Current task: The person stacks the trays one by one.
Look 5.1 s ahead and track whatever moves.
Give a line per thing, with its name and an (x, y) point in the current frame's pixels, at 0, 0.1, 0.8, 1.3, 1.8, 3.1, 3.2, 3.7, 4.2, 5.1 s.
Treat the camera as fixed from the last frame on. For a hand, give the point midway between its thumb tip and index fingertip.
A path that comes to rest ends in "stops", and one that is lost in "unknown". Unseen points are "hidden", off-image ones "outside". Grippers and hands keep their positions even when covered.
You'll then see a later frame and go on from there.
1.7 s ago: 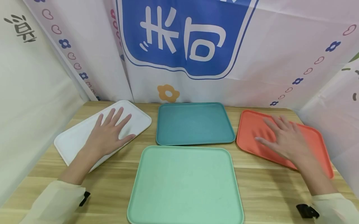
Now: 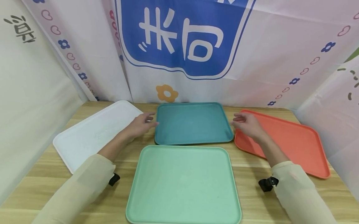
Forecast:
left hand: (152, 118) (153, 118) (154, 116) (154, 115) (154, 114) (153, 113) stops

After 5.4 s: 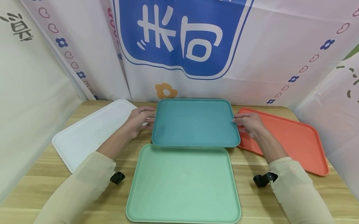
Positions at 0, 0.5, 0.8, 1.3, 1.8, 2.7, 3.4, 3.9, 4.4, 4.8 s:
teal tray: (195, 122) (194, 125) (195, 125) (195, 126) (195, 127) (193, 129) (191, 134) (190, 137) (189, 141) (190, 143)
left hand: (150, 112) (148, 114) (149, 114) (149, 115) (150, 118) (148, 121) (146, 123) (145, 126) stops
right hand: (228, 118) (227, 121) (227, 121) (228, 122) (227, 123) (226, 125) (225, 127) (224, 129) stops

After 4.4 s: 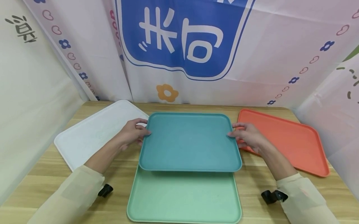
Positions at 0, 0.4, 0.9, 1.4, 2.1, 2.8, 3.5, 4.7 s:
teal tray: (190, 141) (190, 144) (188, 148) (188, 151) (186, 158) (186, 162) (187, 165) (186, 169)
left hand: (145, 128) (145, 129) (143, 131) (143, 132) (141, 138) (141, 143) (141, 145) (141, 148)
right hand: (224, 131) (224, 131) (222, 135) (221, 138) (221, 144) (222, 150) (223, 153) (222, 156)

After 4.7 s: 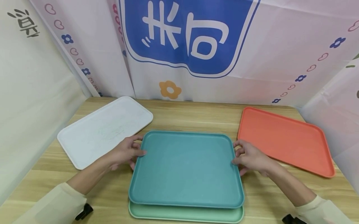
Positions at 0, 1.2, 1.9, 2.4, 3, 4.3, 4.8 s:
teal tray: (188, 167) (187, 172) (189, 173) (189, 174) stops
left hand: (143, 146) (142, 147) (143, 148) (142, 149) (141, 151) (139, 156) (140, 156)

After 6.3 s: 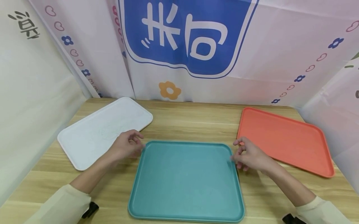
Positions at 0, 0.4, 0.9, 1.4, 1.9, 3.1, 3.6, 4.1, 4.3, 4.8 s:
left hand: (140, 141) (140, 135) (138, 131) (133, 131) (121, 129) (102, 123) (99, 119) (90, 117) (88, 117) (85, 118)
right hand: (226, 150) (226, 145) (215, 138) (203, 134) (194, 132) (170, 124) (166, 121) (160, 121) (158, 120) (152, 118)

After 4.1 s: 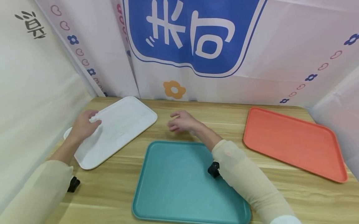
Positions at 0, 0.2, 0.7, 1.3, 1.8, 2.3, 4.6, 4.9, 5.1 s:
left hand: (95, 116) (93, 116) (90, 117) (87, 118) (90, 117) (90, 117) unknown
right hand: (164, 120) (162, 120) (157, 118) (156, 117) (152, 119) (153, 116) (153, 114) (152, 116) (151, 117)

